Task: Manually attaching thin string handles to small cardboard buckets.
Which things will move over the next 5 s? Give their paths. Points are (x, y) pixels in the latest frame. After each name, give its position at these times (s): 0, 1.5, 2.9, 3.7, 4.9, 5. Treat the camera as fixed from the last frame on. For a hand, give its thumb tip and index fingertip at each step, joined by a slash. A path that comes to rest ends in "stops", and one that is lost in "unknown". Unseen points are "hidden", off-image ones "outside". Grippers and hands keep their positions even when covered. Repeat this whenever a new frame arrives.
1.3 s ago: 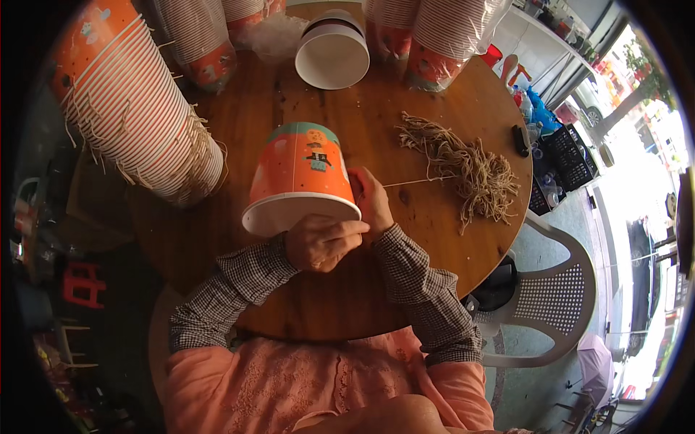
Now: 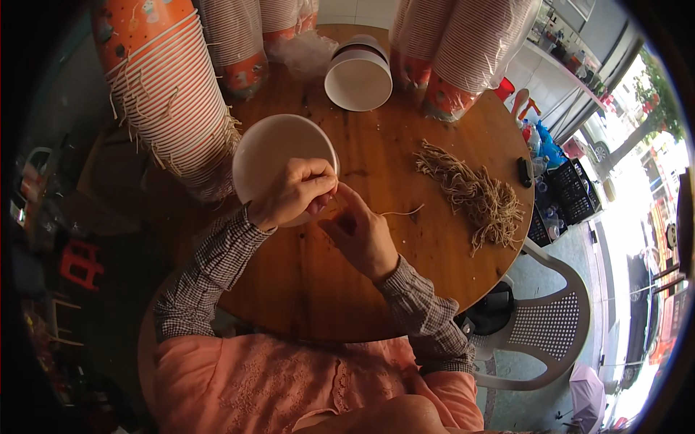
orange cardboard bucket: (285, 165) (324, 169) stops
thin tan string: (391, 213) (373, 191) (369, 204) (365, 189) (361, 210) (362, 209)
left hand: (334, 174)/(335, 190) (367, 194)/(373, 197) (362, 175)/(364, 143) (343, 194)/(346, 178) (355, 186)/(358, 187) (354, 184)/(356, 185)
right hand: (327, 225)/(339, 185) (383, 170)/(380, 165) (377, 185)/(365, 180) (388, 179)/(389, 174) (361, 193)/(361, 191) (364, 193)/(365, 192)

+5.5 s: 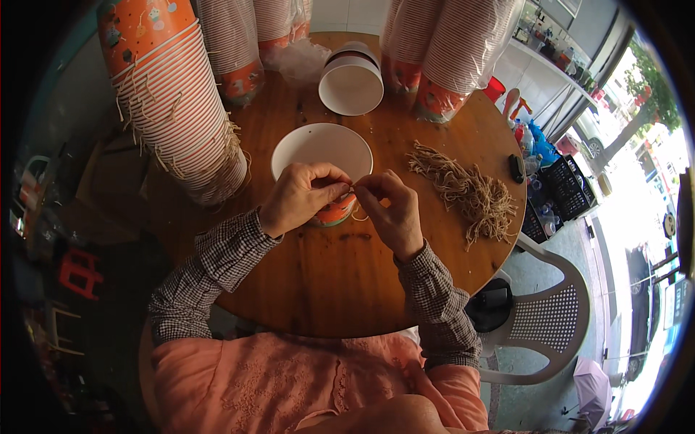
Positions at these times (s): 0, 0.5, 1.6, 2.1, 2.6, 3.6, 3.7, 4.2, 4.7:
orange cardboard bucket: (323, 169) (314, 168) (311, 168) (312, 166) (318, 162) (322, 163) (329, 171) (355, 207) (369, 173)
thin tan string: (355, 204) (351, 202) (352, 201) (352, 193) (361, 187) (374, 190) (374, 188) (383, 236) (373, 175)
left hand: (347, 185)/(350, 183) (343, 174)/(349, 180) (345, 175)/(350, 180) (335, 167)/(338, 163) (353, 191)/(358, 180) (337, 196)/(334, 195) (336, 201)/(335, 200) (336, 246)/(339, 247) (371, 229)/(394, 228)
right hand: (360, 192)/(360, 186) (355, 189)/(357, 180) (359, 186)/(363, 179) (365, 201)/(369, 198) (370, 187)/(373, 183) (412, 165)/(408, 148) (411, 172)/(409, 156) (455, 206)/(455, 191) (439, 208)/(428, 197)

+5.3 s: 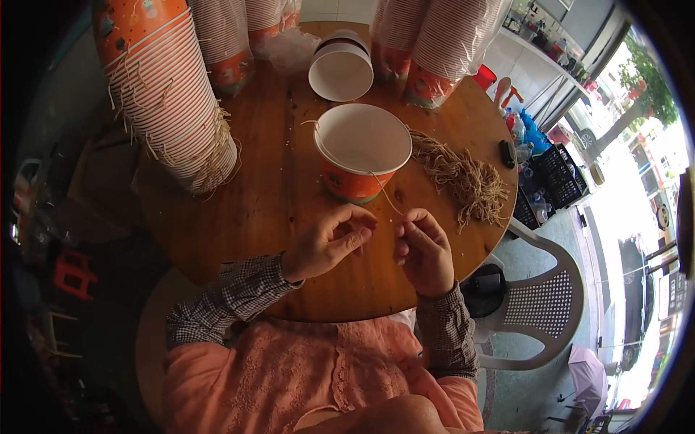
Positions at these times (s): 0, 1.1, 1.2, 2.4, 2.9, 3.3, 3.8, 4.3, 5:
orange cardboard bucket: (362, 152) (362, 152) (362, 152) (362, 152) (355, 163) (321, 176) stops
thin tan string: (376, 177) (375, 189) (374, 189) (374, 176) (377, 154) (355, 176) stops
left hand: (372, 230)/(379, 233) (348, 229)/(339, 246) (352, 231)/(341, 248) (373, 209)/(380, 200) (339, 195)/(353, 187) (340, 226)/(345, 195) (342, 216)/(351, 194) (342, 216)/(350, 197) (340, 215)/(340, 208)
right hand: (414, 220)/(410, 216) (367, 248)/(370, 246) (366, 249)/(369, 246) (412, 186)/(410, 187) (440, 161)/(434, 158) (369, 222)/(366, 219) (360, 222)/(357, 218) (359, 222)/(356, 218) (348, 221)/(351, 215)

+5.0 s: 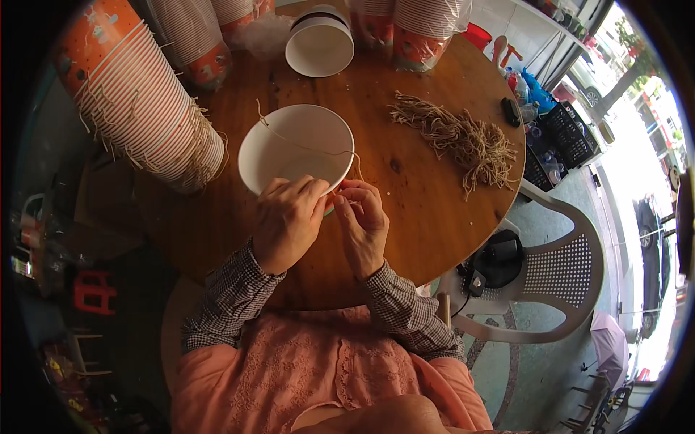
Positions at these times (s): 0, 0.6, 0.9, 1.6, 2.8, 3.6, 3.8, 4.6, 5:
orange cardboard bucket: (296, 157) (305, 158) (304, 154) (303, 150) (310, 154) (317, 153) stops
thin tan string: (335, 153) (312, 148) (302, 147) (307, 140) (322, 158) (314, 128) (314, 126) (328, 139) (330, 136)
left hand: (326, 195)/(325, 187) (331, 198)/(320, 195) (314, 167)/(307, 164) (317, 174)/(312, 157) (325, 169)/(330, 173) (322, 170)/(328, 157) (329, 176)/(334, 157) (327, 170)/(320, 154) (330, 176)/(330, 167)
right hand: (337, 200)/(341, 193) (341, 158)/(339, 147) (326, 181)/(320, 166) (328, 160)/(326, 154) (356, 178)/(356, 160) (331, 178)/(328, 172) (332, 166)/(329, 159) (343, 180)/(346, 175) (347, 176)/(349, 171)

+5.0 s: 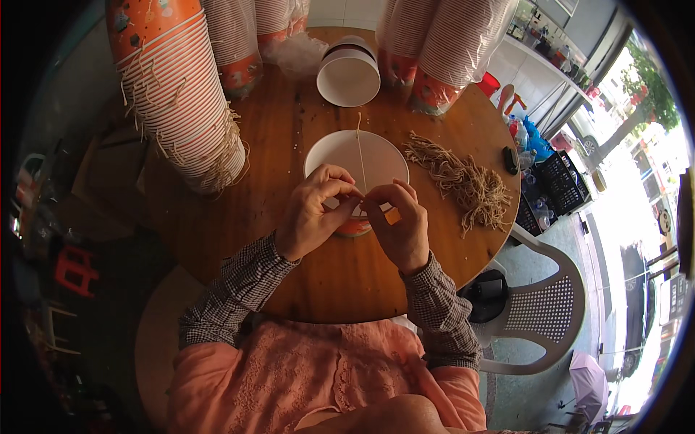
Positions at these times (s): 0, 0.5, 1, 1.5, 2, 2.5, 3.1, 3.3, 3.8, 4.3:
orange cardboard bucket: (356, 180) (356, 180) (356, 180) (359, 183) (358, 183) (375, 187) (373, 185) (375, 186) (375, 180) (384, 182)
thin tan string: (362, 166) (360, 164) (361, 165) (373, 170) (374, 180) (387, 183) (396, 163) (398, 162) (400, 184) (388, 201)
left hand: (356, 201)/(357, 193) (354, 194)/(355, 195) (358, 198)/(358, 197) (361, 210)/(360, 202) (358, 215)/(356, 212) (352, 212)/(353, 208) (379, 200)/(378, 193) (377, 201)/(375, 195) (355, 208)/(347, 208) (357, 203)/(352, 199)
right hand: (371, 203)/(374, 199) (367, 205)/(368, 197) (370, 200)/(372, 198) (377, 201)/(379, 197) (395, 193)/(396, 191) (395, 185)/(396, 182) (386, 183)/(387, 173) (382, 184)/(383, 172) (427, 156)/(433, 144) (421, 206)/(425, 196)

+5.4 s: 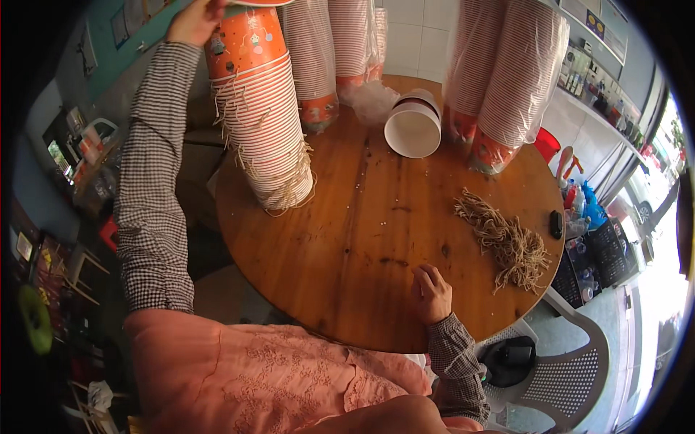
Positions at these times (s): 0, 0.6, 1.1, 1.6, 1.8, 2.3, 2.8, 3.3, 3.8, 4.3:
orange cardboard bucket: (254, 3) (261, 37) (261, 37) (261, 37) (261, 37) (261, 37) (261, 37) hidden hidden hidden
orange cardboard bucket: (413, 130) (413, 130) (413, 130) (421, 131) (421, 133) (409, 160) (403, 152) stops
left hand: outside (288, 163)/(284, 176) (390, 160)/(388, 157) (401, 145)/(395, 144) (400, 144)/(395, 142) (384, 180)/(383, 168) (378, 196)/(374, 175) (407, 227)/(403, 236) (407, 231)/(405, 229) (406, 228)/(405, 224)
right hand: (419, 279)/(418, 270) (427, 275)/(424, 271) (445, 164)/(451, 162) (446, 154)/(453, 156) (446, 155)/(451, 154) (475, 201)/(476, 199) (467, 212)/(469, 206) (408, 232)/(408, 228) (415, 231)/(418, 227) (496, 209)/(497, 205)

